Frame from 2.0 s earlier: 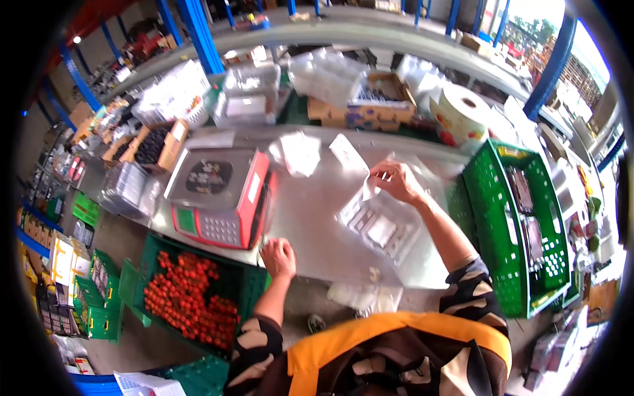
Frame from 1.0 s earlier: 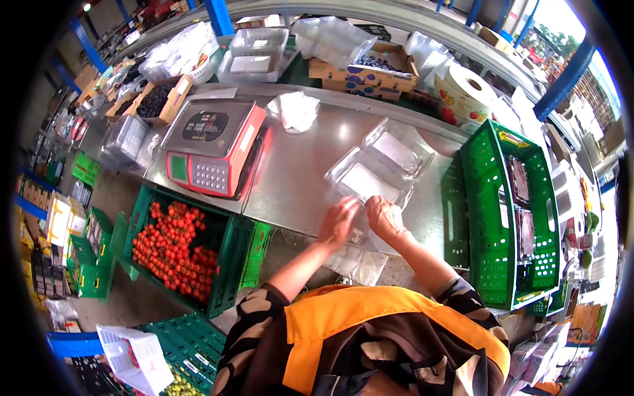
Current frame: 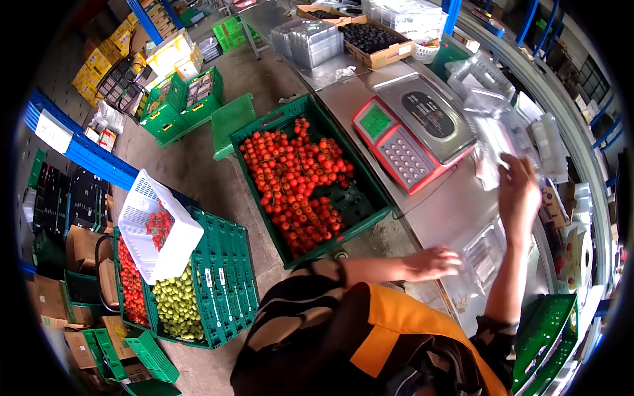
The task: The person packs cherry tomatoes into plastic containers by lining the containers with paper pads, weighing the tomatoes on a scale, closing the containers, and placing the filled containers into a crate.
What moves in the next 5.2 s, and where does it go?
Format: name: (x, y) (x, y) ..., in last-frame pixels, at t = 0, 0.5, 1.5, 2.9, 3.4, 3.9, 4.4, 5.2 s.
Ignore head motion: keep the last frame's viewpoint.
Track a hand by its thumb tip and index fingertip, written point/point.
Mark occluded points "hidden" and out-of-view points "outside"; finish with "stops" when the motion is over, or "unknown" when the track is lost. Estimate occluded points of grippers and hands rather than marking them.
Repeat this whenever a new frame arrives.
clear plastic clamshell container: (500, 134) (422, 101) stops
white paper pad: (492, 137) (403, 103) (408, 106) (408, 106) (408, 106) (408, 106) hidden hidden
bunch of cherry tomatoes: hidden hidden (322, 112) (424, 103) stops
bunch of cherry tomatoes: hidden hidden hidden (330, 220) (333, 207) (356, 102) (419, 103) (415, 103)
left hand: (444, 276)/(456, 273) (301, 200)/(305, 198) (321, 104)/(324, 96) (332, 213)/(337, 210) (331, 199)/(334, 197) (343, 91)/(351, 89) (413, 97)/(416, 95) (320, 151)/(325, 148)
right hand: (504, 167)/(505, 157) (397, 116)/(408, 102) (462, 209)/(464, 207) stops

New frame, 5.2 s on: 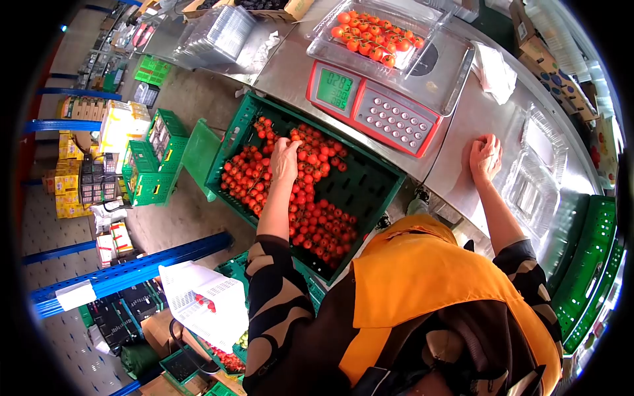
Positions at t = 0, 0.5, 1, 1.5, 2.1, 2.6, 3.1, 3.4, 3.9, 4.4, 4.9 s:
bunch of cherry tomatoes: (302, 153) (303, 151) (268, 139) (341, 17) (370, 40) (370, 40) (370, 40) (370, 40) hidden hidden hidden
bunch of cherry tomatoes: hidden hidden hidden hidden hidden (310, 151) (283, 145) (261, 97) (384, 30) stops
bunch of cherry tomatoes: hidden hidden hidden hidden hidden hidden hidden hidden hidden (336, 142) (325, 149)
left hand: (295, 151)/(299, 144) (295, 150)/(297, 146) (265, 140)/(266, 134) (333, 17)/(342, 1) (305, 78)/(304, 75) (313, 147)/(320, 141) (274, 147)/(271, 134) (245, 92)/(249, 80) (383, 13)/(387, 9) (305, 65)/(306, 58) (327, 155)/(328, 147)

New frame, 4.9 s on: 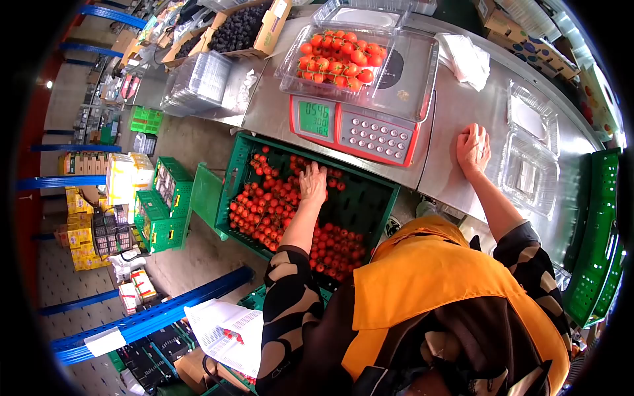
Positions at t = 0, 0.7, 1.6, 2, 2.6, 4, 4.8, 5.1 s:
bunch of cherry tomatoes: (319, 175) (251, 180) (349, 50) (342, 59) stops
bunch of cherry tomatoes: hidden hidden hidden hidden hidden (302, 237) (302, 227) (274, 197)
left hand: (323, 180)/(322, 172) (239, 179)/(235, 171) (350, 55)/(354, 49) (296, 80)/(301, 62) (287, 225)/(285, 224) (309, 249)/(305, 244) (298, 234)/(296, 232) (266, 206)/(263, 196)

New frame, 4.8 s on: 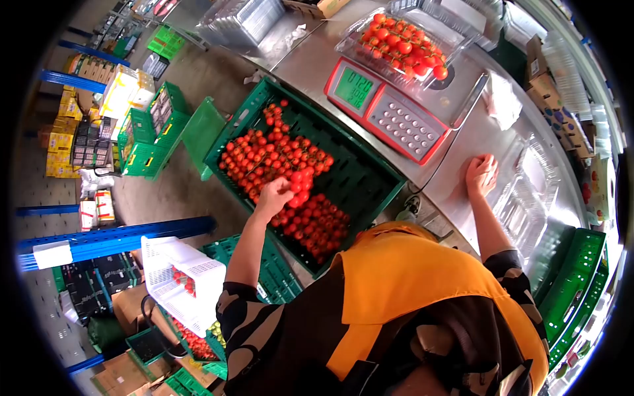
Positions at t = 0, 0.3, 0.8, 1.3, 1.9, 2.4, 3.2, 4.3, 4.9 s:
clear plastic clamshell container: (411, 42) (411, 42) (411, 42) (416, 41) (414, 38) (412, 38) (404, 41) (426, 48) (458, 72)
bunch of cherry tomatoes: (298, 187) (298, 140) (384, 19) (387, 30) (387, 30) (387, 30) hidden hidden hidden
left hand: (292, 193)/(291, 191) (288, 146)/(288, 136) (365, 21)/(365, 16) (367, 19)/(376, 10) (371, 29)/(372, 22) (268, 68)/(276, 65) (305, 42)/(311, 44) (440, 50)/(430, 48) (447, 90)/(434, 88)
right hand: (480, 159)/(482, 158) (481, 161)/(483, 159) (482, 163)/(483, 161) (461, 74)/(461, 59) (432, 83)/(435, 71) (477, 124)/(477, 119) (430, 58)/(438, 50) (461, 86)/(463, 86) (473, 81)/(445, 76)

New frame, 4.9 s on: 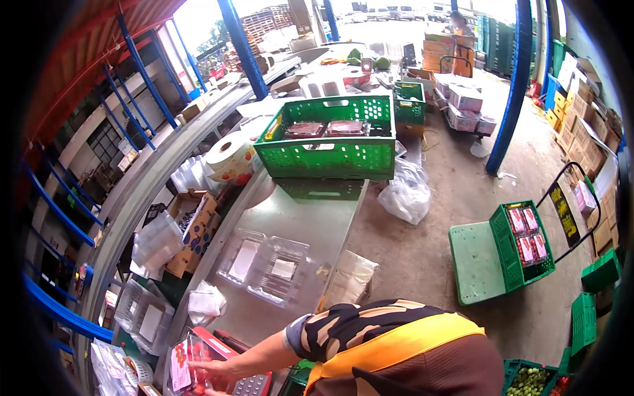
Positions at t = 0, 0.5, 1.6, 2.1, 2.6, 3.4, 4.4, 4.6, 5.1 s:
clear plastic clamshell container: (191, 366) (208, 337) (288, 137) (294, 132) (294, 132) (294, 132) (294, 132) (294, 132) hidden
clear plastic clamshell container: (263, 266) (263, 266) (263, 266) (263, 266) (262, 269) (235, 227) (196, 373) stops
clear plastic clamshell container: hidden hidden hidden hidden hidden (276, 270) (259, 252) stops
white paper pad: hidden hidden hidden hidden hidden hidden hidden (201, 300) (172, 337)
left hand: (203, 383)/(205, 388) (283, 349)/(276, 352) (343, 226)/(334, 219) (339, 224)/(331, 218) (352, 311)/(347, 308) (301, 286)/(294, 285) (278, 347)/(269, 343) stops
right hand: (190, 367)/(196, 380) (217, 322)/(214, 337) (298, 126)/(295, 132) (268, 139)/(265, 139) (301, 272)/(300, 274) (250, 225)/(254, 224) (194, 309)/(192, 306) (210, 306)/(208, 300) (175, 332)/(173, 330)

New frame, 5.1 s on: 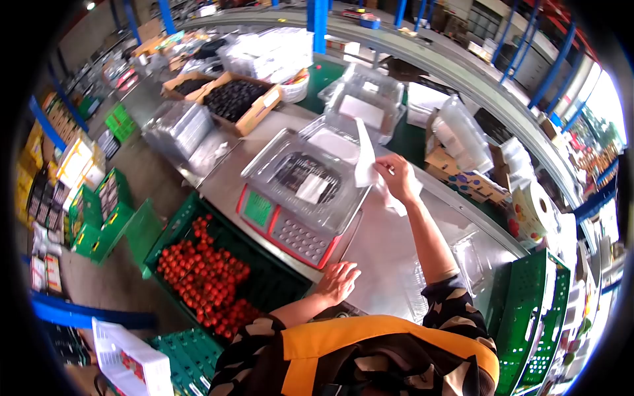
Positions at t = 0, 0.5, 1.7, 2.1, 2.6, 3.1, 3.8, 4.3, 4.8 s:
white paper pad: (365, 155) (305, 183) stops
bunch of cherry tomatoes: hidden hidden (194, 283) (176, 222) (283, 145) (317, 175) (312, 169) stops
bunch of cherry tomatoes: hidden hidden hidden hidden hidden hidden (251, 321) (254, 315) (223, 224)
left hand: (351, 281)/(358, 272) (283, 306)/(285, 300) (184, 287)/(183, 284) (162, 227)/(159, 217) (295, 144)/(303, 139) (311, 168)/(320, 164) (254, 326)/(258, 317) (254, 313)/(255, 310) (210, 224)/(211, 213)
right hand: (377, 167)/(378, 163) (362, 176)/(365, 169) (374, 235)/(377, 234) stops

